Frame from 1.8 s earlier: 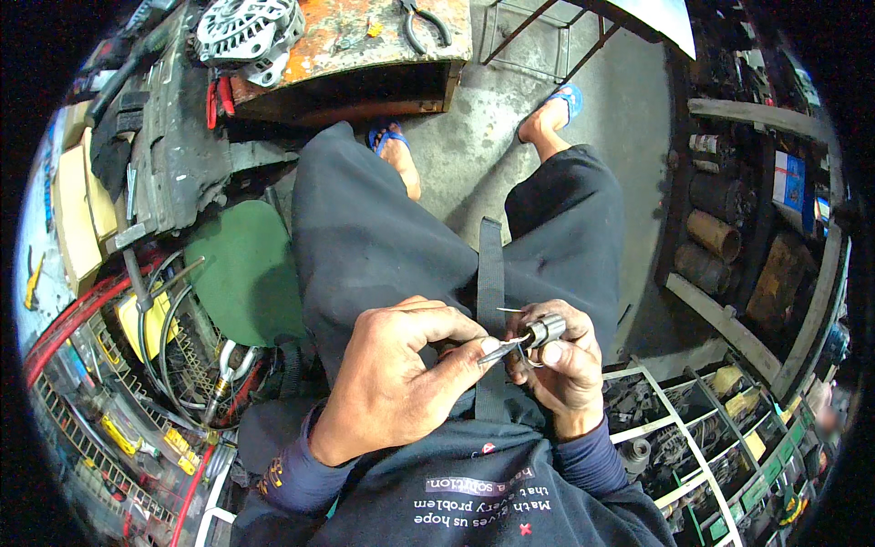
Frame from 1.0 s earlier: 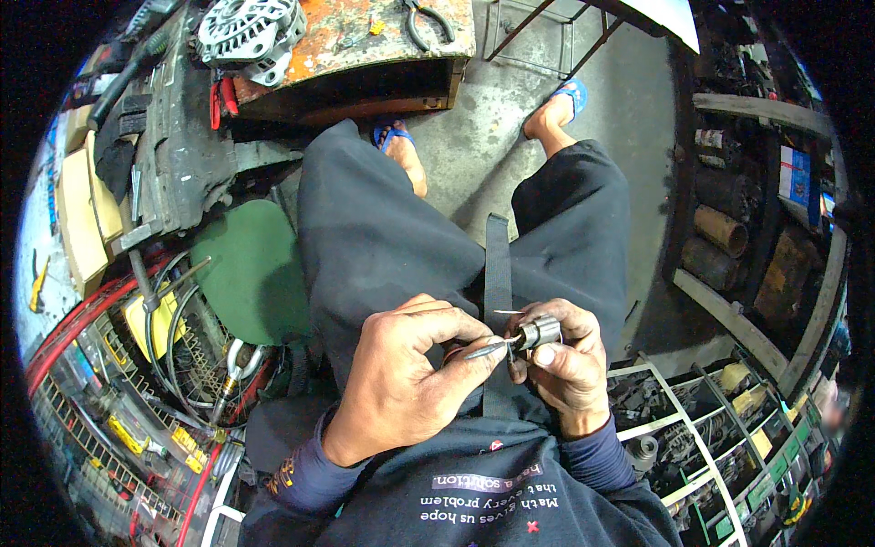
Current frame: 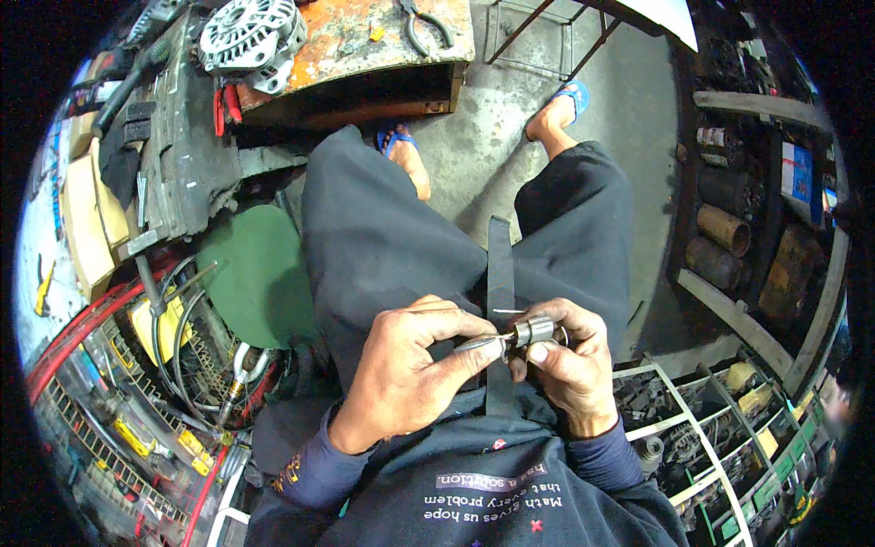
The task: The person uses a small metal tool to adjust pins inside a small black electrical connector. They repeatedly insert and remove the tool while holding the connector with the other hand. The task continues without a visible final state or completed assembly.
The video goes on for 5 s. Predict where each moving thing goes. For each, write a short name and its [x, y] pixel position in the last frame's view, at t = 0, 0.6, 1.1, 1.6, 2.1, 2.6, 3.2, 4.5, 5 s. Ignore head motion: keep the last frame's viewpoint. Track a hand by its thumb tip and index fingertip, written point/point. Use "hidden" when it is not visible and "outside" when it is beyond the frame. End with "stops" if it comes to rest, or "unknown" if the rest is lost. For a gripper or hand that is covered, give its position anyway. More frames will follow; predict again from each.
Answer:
small dark electrical connector: [533, 330] [477, 369] [479, 363] [493, 366] [502, 348] [503, 339] [496, 348] [557, 344] [515, 352]
thin metal pin tool: [509, 312] [505, 327] [503, 323] [514, 326] [516, 303] [514, 290] [513, 294] [577, 289] [541, 297]
short pinkish wire with terminal: hidden [442, 405] [443, 408] [449, 404] hidden hidden hidden [464, 384] [464, 386]
left hand: [492, 349]/[488, 340] [466, 356]/[475, 346] [467, 356]/[473, 346] [477, 367]/[486, 349] [488, 347]/[488, 335] [481, 341]/[487, 333] [480, 343]/[484, 336] [491, 340]/[490, 333] [492, 342]/[493, 336]
right hand: [524, 355]/[520, 324] [487, 386]/[507, 350] [488, 382]/[503, 343] [496, 377]/[516, 349] [490, 351]/[514, 323] [486, 345]/[514, 311] [485, 354]/[514, 312] [532, 351]/[566, 310] [509, 360]/[537, 317]

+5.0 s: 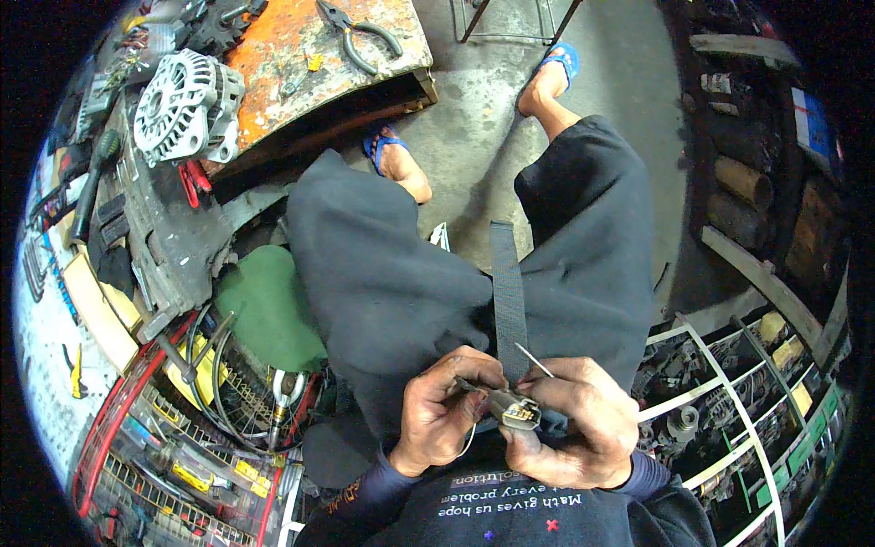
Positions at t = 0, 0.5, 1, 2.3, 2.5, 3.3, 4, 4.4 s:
small dark electrical connector: [514, 410] [500, 414] [497, 414] [519, 387] [518, 394] [514, 412] [497, 393] [493, 399]
thin metal pin tool: [536, 361] [521, 366] [519, 365] [488, 379] [484, 381] [482, 404] [477, 395] [474, 399]
short pinkish wire with terminal: [470, 439] [464, 441] [459, 445] [465, 510] [472, 513] [482, 514] [451, 476] [451, 475]
left hand: [493, 399]/[497, 382] [483, 409]/[492, 393] [469, 406]/[493, 390] [484, 420]/[486, 389] [487, 423]/[483, 397] [489, 435]/[470, 413] [468, 413]/[462, 403] [470, 415]/[464, 406]
right hand: [506, 425]/[529, 390] [494, 430]/[515, 394] [487, 426]/[511, 390] [548, 375]/[501, 367] [547, 381]/[502, 375] [531, 411]/[497, 405] [512, 408]/[490, 397] [507, 413]/[485, 403]

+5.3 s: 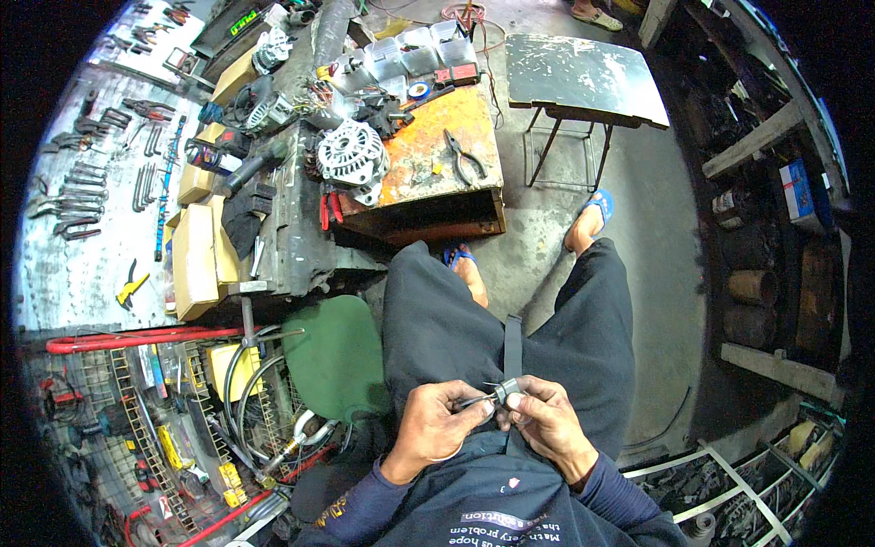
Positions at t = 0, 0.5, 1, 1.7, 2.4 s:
small dark electrical connector: [507, 391] [508, 390] [529, 378] [510, 389] [511, 390]
thin metal pin tool: [492, 383] [493, 382] [511, 375] hidden hidden
short pinkish wire with terminal: [457, 454] [463, 454] [433, 463] [463, 415] [466, 409]
left hand: [489, 405]/[487, 404] [490, 404]/[488, 391] [473, 407]/[470, 396] [488, 412]/[483, 401] [490, 409]/[476, 389]
right hand: [513, 398]/[500, 392] [514, 396]/[504, 391] [541, 382]/[519, 383] [525, 393]/[508, 399] [520, 396]/[504, 394]

